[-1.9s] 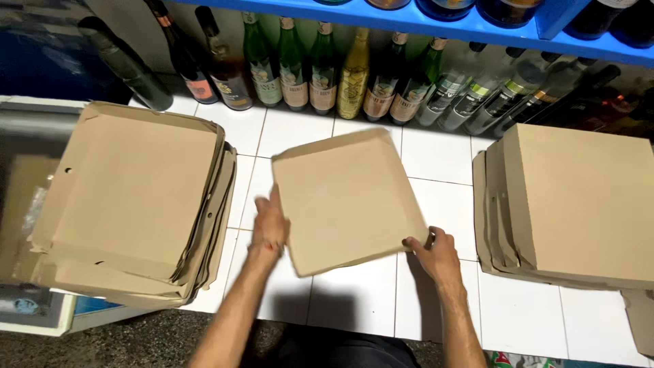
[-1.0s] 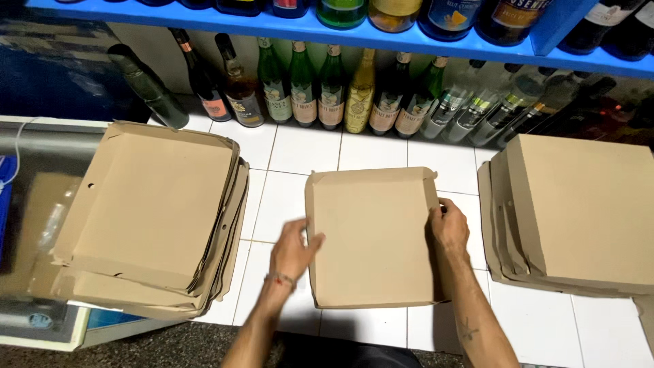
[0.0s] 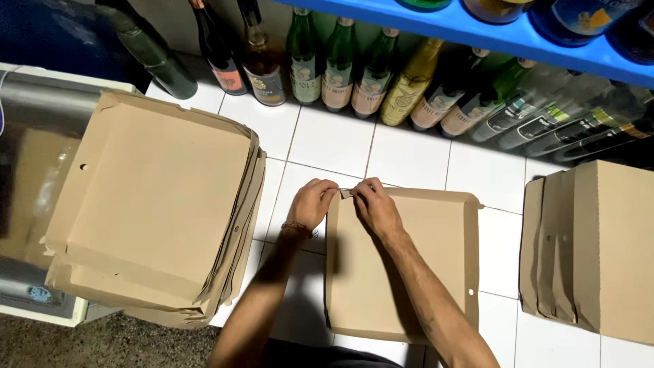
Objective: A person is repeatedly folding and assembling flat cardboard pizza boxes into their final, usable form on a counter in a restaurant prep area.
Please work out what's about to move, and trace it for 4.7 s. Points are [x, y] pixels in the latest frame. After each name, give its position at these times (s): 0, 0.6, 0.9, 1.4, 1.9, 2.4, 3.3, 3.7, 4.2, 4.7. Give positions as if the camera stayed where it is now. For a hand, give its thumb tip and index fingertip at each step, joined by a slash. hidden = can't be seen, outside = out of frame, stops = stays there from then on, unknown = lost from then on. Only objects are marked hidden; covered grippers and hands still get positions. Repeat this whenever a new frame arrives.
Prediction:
brown cardboard pizza box base: [403, 264] [405, 266] [404, 266] [398, 264] [404, 268] [401, 268] [397, 268] [395, 271] [391, 276] [388, 278]
left hand: [334, 191]/[338, 187] [338, 196]/[346, 197] [342, 191]/[350, 195] [339, 192]/[339, 186] [436, 205]/[441, 192] [457, 193]/[462, 197] [448, 189]/[450, 191] [443, 186]/[447, 187] [445, 200]/[445, 206] [441, 202]/[440, 210]
right hand: [357, 198]/[353, 193] [361, 199]/[359, 188] [361, 195]/[359, 187] [424, 219]/[426, 209] [469, 221]/[477, 212] [459, 216]/[458, 208] [452, 215]/[455, 204] [453, 209]/[452, 203] [449, 223]/[448, 217] [453, 235]/[456, 225]

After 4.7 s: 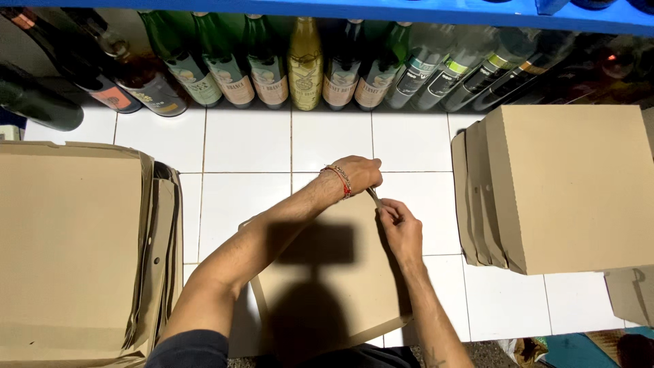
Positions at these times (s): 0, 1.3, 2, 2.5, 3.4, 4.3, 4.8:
brown cardboard pizza box base: [329, 269] [337, 255] [315, 238] stops
brown cardboard pizza box lid: [61, 247] [61, 247] [61, 247] [55, 244] [56, 255] [50, 256] [14, 295]
left hand: [368, 178]/[369, 187] [257, 274]/[259, 268] [124, 336]/[110, 317] [117, 321]/[122, 319] outside outside outside
right hand: [382, 211]/[384, 199] [408, 260]/[407, 255] [306, 295]/[322, 255] [207, 346]/[208, 317] outside/[90, 351] outside outside

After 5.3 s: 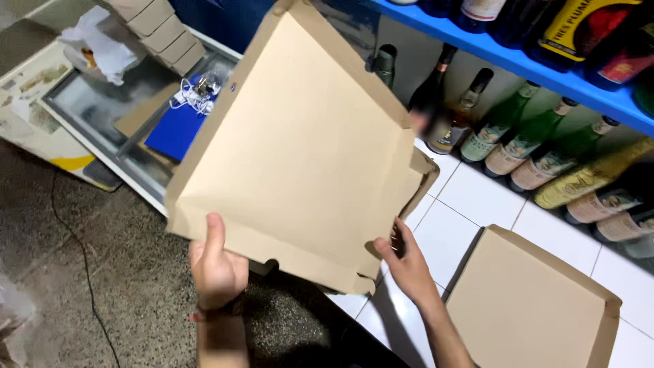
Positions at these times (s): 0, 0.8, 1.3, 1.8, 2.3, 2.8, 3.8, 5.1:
brown cardboard pizza box lid: [296, 158] [539, 328] [543, 338] [551, 331] [552, 327] [554, 328] [562, 328] [540, 333]
left hand: [214, 214]/[219, 195] [454, 272]/[445, 259] [496, 244]/[498, 231] [516, 242]/[517, 230] [520, 242]/[526, 236] [531, 244]/[532, 241] [519, 234]/[519, 231] [611, 297]/[621, 293]
right hand: [381, 240]/[389, 217] outside outside [568, 240]/[566, 221] [548, 234]/[534, 220] [553, 233]/[544, 224] [571, 235]/[555, 222] outside

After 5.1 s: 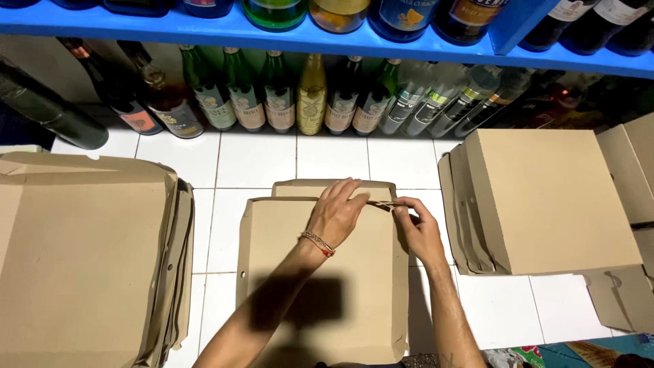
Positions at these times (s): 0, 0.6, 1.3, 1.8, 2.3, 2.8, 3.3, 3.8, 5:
brown cardboard pizza box lid: [323, 281] [322, 280] [323, 281] [330, 274] [344, 228] [363, 246] [358, 263] [346, 251] [323, 274]
left hand: [362, 204]/[366, 196] [363, 204]/[369, 202] [295, 224]/[290, 209] [229, 326]/[239, 341] [309, 320]/[303, 284] [294, 294]/[295, 268] [233, 220]/[277, 223] [262, 239]/[262, 213] [272, 223]/[279, 195]
right hand: [398, 209]/[394, 200] [394, 201]/[392, 198] [383, 245]/[392, 230] [399, 246]/[396, 240] [405, 263]/[405, 252] [518, 297]/[452, 253] [419, 289]/[425, 282] [361, 330]/[350, 334] [290, 174]/[281, 173]

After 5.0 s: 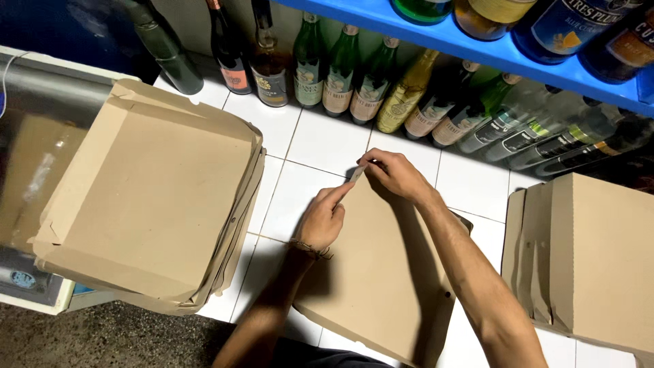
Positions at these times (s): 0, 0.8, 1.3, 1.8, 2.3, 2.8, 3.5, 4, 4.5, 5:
brown cardboard pizza box lid: [376, 271] [377, 277] [376, 278] [373, 274] [377, 282] [377, 283] [380, 286] [380, 284] [375, 278] [381, 284]
left hand: [339, 207]/[352, 183] [338, 209]/[353, 184] [338, 207]/[350, 183] [336, 200]/[342, 182] [346, 212]/[355, 195] [346, 214]/[354, 197] [347, 218]/[356, 201] [342, 212]/[347, 193] [335, 203]/[339, 182] [342, 209]/[345, 188]
right hand: [370, 167]/[361, 163] [376, 176]/[359, 174] [368, 175]/[354, 171] [371, 171]/[362, 163] [375, 177]/[362, 175] [381, 176]/[371, 174] [381, 186]/[363, 185] [378, 188]/[361, 173] [431, 206]/[434, 182] [460, 253]/[467, 246]

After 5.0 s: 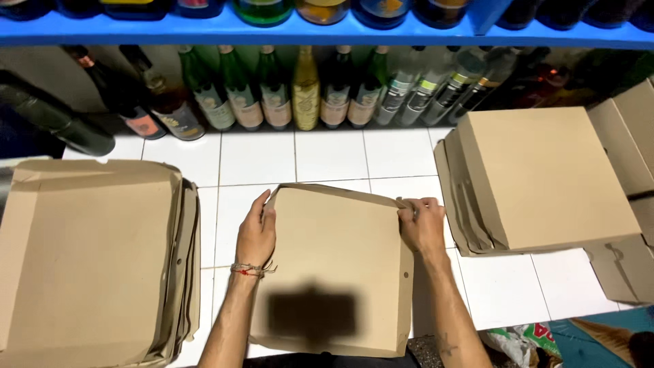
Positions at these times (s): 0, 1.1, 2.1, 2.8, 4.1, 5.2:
brown cardboard pizza box lid: [335, 268] [333, 267] [329, 267] [351, 217] [347, 279] [349, 266]
left hand: [270, 212]/[269, 191] [264, 215]/[264, 196] [260, 217]/[255, 203] [218, 208]/[229, 211] [286, 275]/[273, 262] [286, 224]/[279, 230]
right hand: [401, 215]/[406, 206] [408, 202]/[405, 199] [400, 222]/[401, 220] [445, 230]/[444, 222] [415, 297]/[423, 276] [412, 254]/[419, 247]

